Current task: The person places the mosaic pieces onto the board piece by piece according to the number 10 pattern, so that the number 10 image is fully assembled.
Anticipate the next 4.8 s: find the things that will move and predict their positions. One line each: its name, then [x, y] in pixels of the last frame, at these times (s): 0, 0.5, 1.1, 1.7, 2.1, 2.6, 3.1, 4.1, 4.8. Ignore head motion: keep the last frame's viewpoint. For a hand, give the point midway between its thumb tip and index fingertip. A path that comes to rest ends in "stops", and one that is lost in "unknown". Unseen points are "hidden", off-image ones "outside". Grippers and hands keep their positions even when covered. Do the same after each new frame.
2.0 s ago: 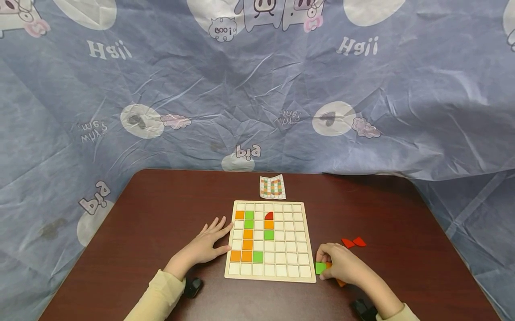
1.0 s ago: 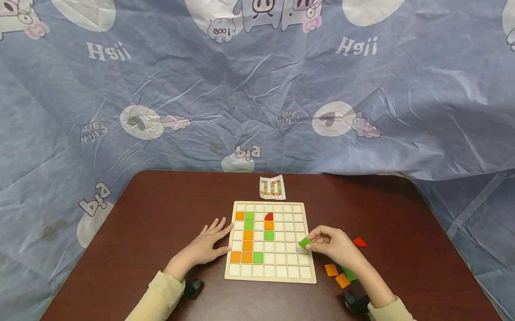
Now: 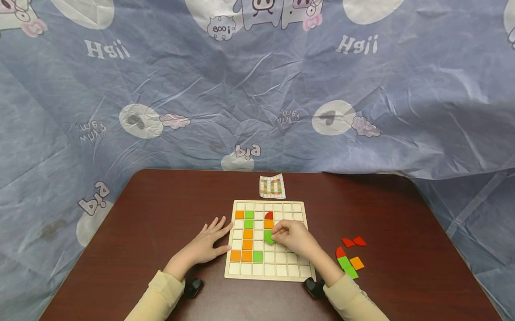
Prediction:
red quarter-circle tile: [360, 241] [360, 241] [360, 241] [360, 241] [360, 241] [360, 241] [359, 240] [335, 238] [285, 244]
right hand: [277, 237] [276, 242] [277, 242] [307, 229] [340, 225] [363, 235] [362, 241] [337, 241] [291, 245]

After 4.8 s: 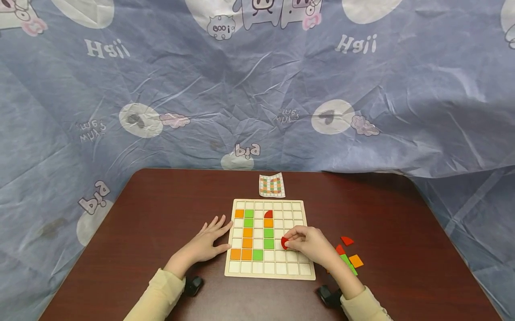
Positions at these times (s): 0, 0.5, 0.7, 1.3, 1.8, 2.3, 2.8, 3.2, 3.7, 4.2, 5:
red quarter-circle tile: [285, 243] [270, 251] stops
orange square tile: [356, 260] [356, 260] [356, 260] [356, 260] [356, 260] [356, 260] [356, 260] [354, 259] [355, 263] [361, 266] [334, 253]
right hand: [290, 243] [276, 251] [276, 253] [274, 254] [277, 254] [304, 244] [343, 245] [356, 258] [357, 265] [362, 268] [340, 253]

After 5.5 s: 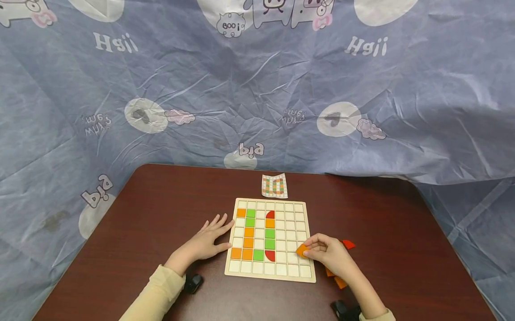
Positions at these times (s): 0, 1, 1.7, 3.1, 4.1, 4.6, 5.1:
orange square tile: [303, 251] [281, 256] stops
red quarter-circle tile: [348, 244] [348, 244] [348, 244] [347, 243] [349, 245] [336, 241] [310, 246]
right hand: [309, 250] [288, 256] [301, 244] [352, 243] [353, 249] [341, 244] [315, 245]

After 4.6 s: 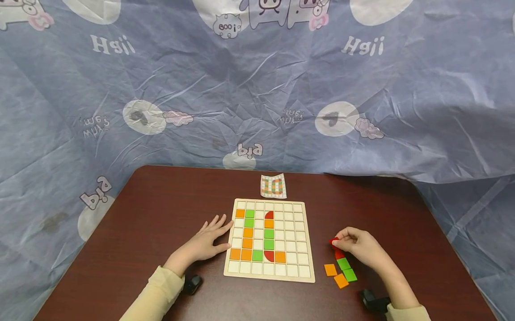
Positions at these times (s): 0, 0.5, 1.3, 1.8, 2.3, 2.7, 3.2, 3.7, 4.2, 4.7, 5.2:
red quarter-circle tile: [335, 241] [308, 245] [291, 257] stops
green square tile: [344, 264] [344, 264] [344, 264] [344, 264] [344, 264] [344, 264] [344, 266] [343, 262] [344, 261] [340, 257] [320, 240]
right hand: [339, 243] [313, 245] [298, 257] [296, 256] [311, 245] [335, 246] [347, 257] [347, 263] [348, 263] [344, 259] [326, 242]

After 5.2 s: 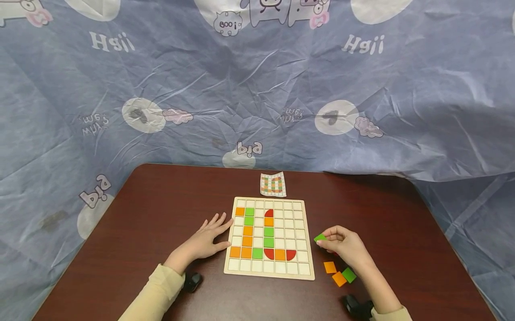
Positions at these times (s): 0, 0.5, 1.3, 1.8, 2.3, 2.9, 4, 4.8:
green square tile: [320, 238] [298, 235] [290, 242] stops
right hand: [326, 240] [305, 235] [296, 241] [298, 244] [308, 237] [330, 251] [331, 268] [330, 267]

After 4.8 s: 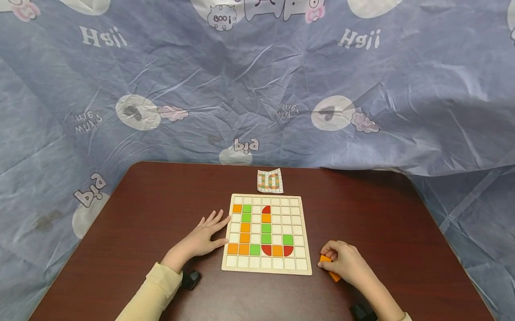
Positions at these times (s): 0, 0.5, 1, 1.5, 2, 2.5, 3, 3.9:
orange square tile: [325, 259] [324, 260] [321, 257] [304, 233] [289, 225] stops
right hand: [327, 262] [325, 264] [324, 258] [310, 233] [295, 224] [293, 226] [294, 227] [324, 224]

